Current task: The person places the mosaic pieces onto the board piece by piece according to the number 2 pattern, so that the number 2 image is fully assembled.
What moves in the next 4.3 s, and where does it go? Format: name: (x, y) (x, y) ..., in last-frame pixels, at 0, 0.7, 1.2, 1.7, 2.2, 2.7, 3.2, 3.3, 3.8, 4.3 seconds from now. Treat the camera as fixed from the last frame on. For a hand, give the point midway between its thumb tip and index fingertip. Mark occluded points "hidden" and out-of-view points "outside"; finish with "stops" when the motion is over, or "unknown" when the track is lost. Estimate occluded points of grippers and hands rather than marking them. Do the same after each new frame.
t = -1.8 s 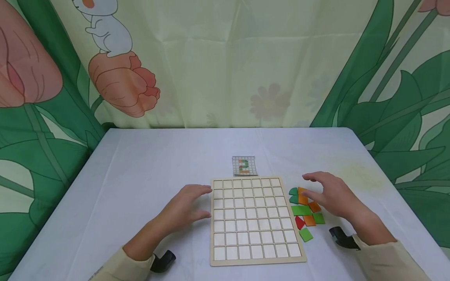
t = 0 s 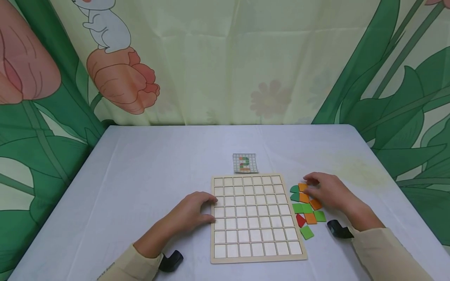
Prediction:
orange square tile: (304, 187) (302, 184) (277, 185) (254, 184) (244, 186) (240, 190) stops
right hand: (306, 186) (305, 186) (282, 185) (259, 184) (248, 186) (242, 189) stops

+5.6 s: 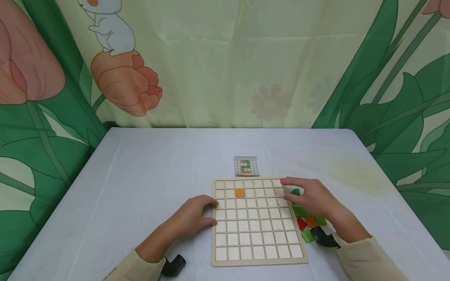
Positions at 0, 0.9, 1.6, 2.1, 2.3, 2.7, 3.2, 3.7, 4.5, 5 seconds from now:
orange square tile: (305, 200) (305, 200) (304, 200) (305, 197) (305, 194) (297, 190) (285, 185) (276, 185) (262, 187) (255, 188)
right hand: (285, 189) (304, 198) (307, 200) (308, 199) (309, 196) (300, 191) (288, 187) (279, 186) (265, 187) (257, 189)

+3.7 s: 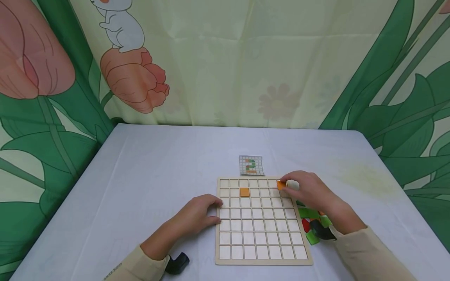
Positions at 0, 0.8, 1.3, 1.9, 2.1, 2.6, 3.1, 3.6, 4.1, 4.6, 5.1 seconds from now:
orange square tile: (281, 185) (268, 186) (261, 187) (256, 189) stops
right hand: (284, 186) (270, 187) (262, 189) (258, 190) (257, 191) (257, 191) (256, 192) (256, 192) (270, 185) (292, 183) (303, 190)

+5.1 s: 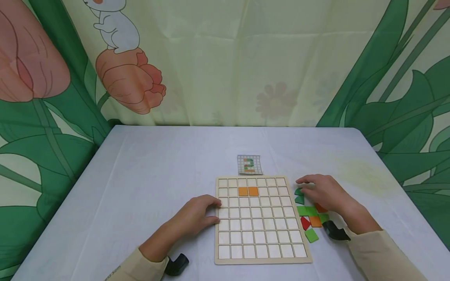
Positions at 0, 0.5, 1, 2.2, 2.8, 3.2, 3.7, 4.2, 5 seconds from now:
dark green quarter-circle tile: (299, 192) (299, 191) (299, 191) (300, 191) (301, 189) (300, 188) (299, 187) (299, 187) (291, 186)

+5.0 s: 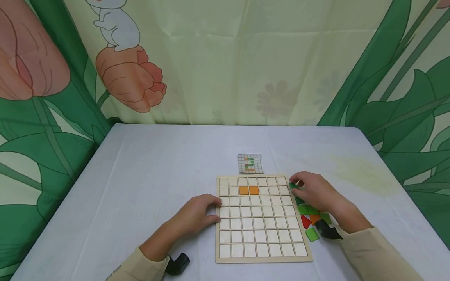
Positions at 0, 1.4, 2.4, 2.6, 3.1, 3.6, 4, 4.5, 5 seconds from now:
dark green quarter-circle tile: (292, 186) (267, 187) (264, 189) stops
right hand: (294, 188) (267, 187) (264, 190) (264, 190) (265, 191) (277, 192) (291, 193) (304, 197) (313, 204)

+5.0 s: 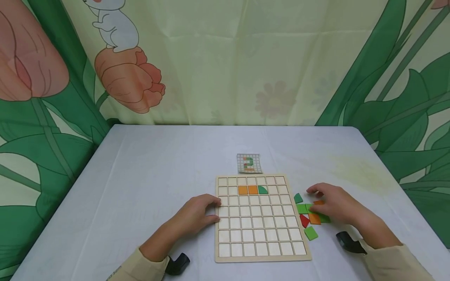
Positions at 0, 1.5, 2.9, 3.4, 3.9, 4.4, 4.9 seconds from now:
light green square tile: (309, 208) (306, 195) (297, 191) (286, 193) (278, 194) (272, 197) (269, 199)
right hand: (311, 202) (307, 197) (298, 192) (288, 193) (280, 193) (274, 195) (270, 197)

